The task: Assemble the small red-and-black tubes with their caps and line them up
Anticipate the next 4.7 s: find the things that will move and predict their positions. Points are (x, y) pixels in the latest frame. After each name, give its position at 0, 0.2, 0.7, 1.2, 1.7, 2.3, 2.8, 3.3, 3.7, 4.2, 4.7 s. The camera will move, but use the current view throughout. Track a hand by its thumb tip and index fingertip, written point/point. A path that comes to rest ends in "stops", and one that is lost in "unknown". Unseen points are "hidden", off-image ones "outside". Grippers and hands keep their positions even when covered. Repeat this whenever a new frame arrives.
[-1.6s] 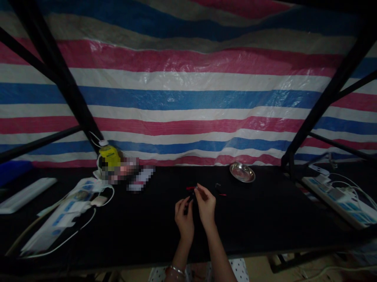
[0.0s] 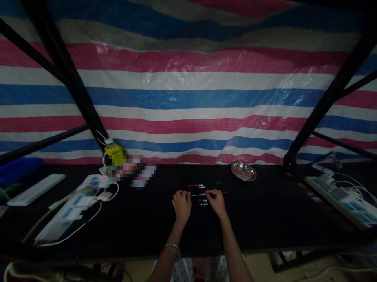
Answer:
small black cap: (219, 184) (219, 184) (219, 184) (219, 184) (219, 184) (221, 182) (218, 192) (216, 190) (214, 187) (207, 191) (205, 193)
left hand: (189, 193)/(189, 195) (189, 193)/(189, 195) (188, 194)/(189, 196) (187, 193)/(188, 196) (188, 187)/(189, 186) (216, 189)/(224, 184) (215, 195)/(221, 196) (212, 193)/(216, 197) (212, 190)/(216, 186) (206, 194)/(208, 189) (204, 197)/(206, 192)
right hand: (206, 193)/(205, 192) (207, 193)/(205, 193) (208, 195)/(205, 195) (219, 189)/(218, 187) (219, 190)/(219, 188) (226, 188)/(224, 189) (222, 190)/(221, 190) (222, 193)/(220, 193) (218, 192)/(216, 190) (209, 192)/(209, 190) (204, 194)/(207, 190)

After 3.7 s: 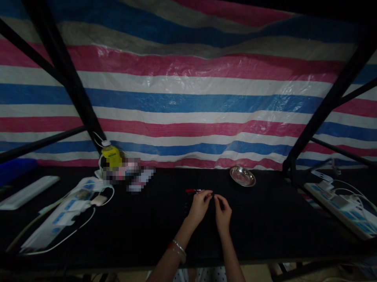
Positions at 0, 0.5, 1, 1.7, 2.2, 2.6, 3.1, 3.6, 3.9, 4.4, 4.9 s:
black tube with silver tip: (196, 193) (196, 193) (196, 193) (196, 193) (197, 194) (199, 201) (196, 199) (193, 196) (192, 196) (193, 191) (194, 197)
small black cap: (212, 193) (206, 197) (203, 200) hidden hidden hidden hidden hidden hidden hidden hidden
left hand: (210, 196)/(214, 192) (205, 200)/(206, 195) (202, 204)/(204, 199) (189, 199)/(186, 192) (187, 196)/(185, 193) (191, 202)/(188, 199) (186, 205)/(185, 202) (186, 204)/(185, 201) (188, 202)/(189, 199) (184, 191)/(182, 190) (185, 196)/(187, 194)
right hand: (216, 198)/(215, 196) (208, 199)/(207, 196) (203, 201)/(205, 196) (206, 190)/(207, 189) (210, 191)/(213, 189) (209, 191)/(214, 188) (205, 193)/(208, 189) (200, 194)/(201, 189) (197, 192)/(198, 188) (201, 192)/(201, 191) (201, 197)/(202, 195)

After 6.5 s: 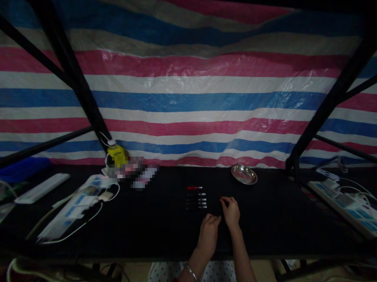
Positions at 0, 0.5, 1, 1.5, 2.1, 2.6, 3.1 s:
thin red cap piece: (221, 200) (212, 205) (210, 204) (209, 189) hidden hidden hidden
left hand: (217, 221)/(226, 218) (211, 212)/(215, 210) (208, 209)/(211, 209) (189, 193)/(187, 188) (187, 189)/(187, 186) (188, 186)/(187, 185) (185, 184)/(184, 184)
right hand: (222, 199)/(220, 198) (213, 204)/(214, 203) (211, 203)/(212, 202) (211, 186)/(214, 187) (202, 182)/(205, 183) (197, 179)/(197, 177) (200, 181)/(200, 181)

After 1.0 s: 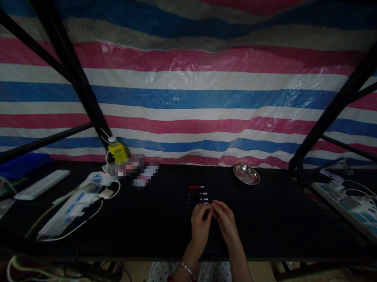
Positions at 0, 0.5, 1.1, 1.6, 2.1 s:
thin red cap piece: (212, 204) (212, 188) hidden hidden hidden
left hand: (211, 209)/(213, 209) (190, 192)/(188, 187) (189, 188)/(189, 185) (190, 185)/(189, 184) (187, 183)/(186, 182)
right hand: (214, 204)/(214, 202) (213, 186)/(216, 186) (204, 181)/(206, 182) (200, 178)/(200, 177) (202, 181)/(202, 180)

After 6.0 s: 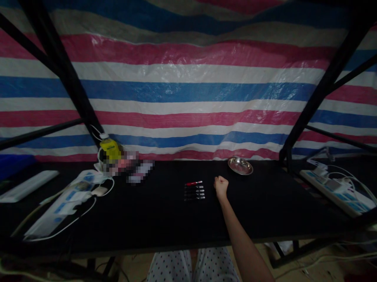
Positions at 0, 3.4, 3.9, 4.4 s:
right hand: (215, 176)/(220, 184) (218, 180)/(223, 186) (214, 176)/(219, 182) (208, 174)/(212, 180)

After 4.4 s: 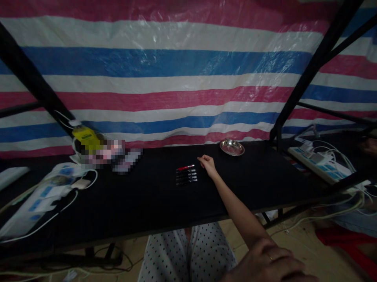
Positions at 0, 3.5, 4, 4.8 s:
right hand: (199, 158)/(203, 163) (197, 160)/(201, 165) (200, 159)/(203, 165) (194, 184)/(193, 180)

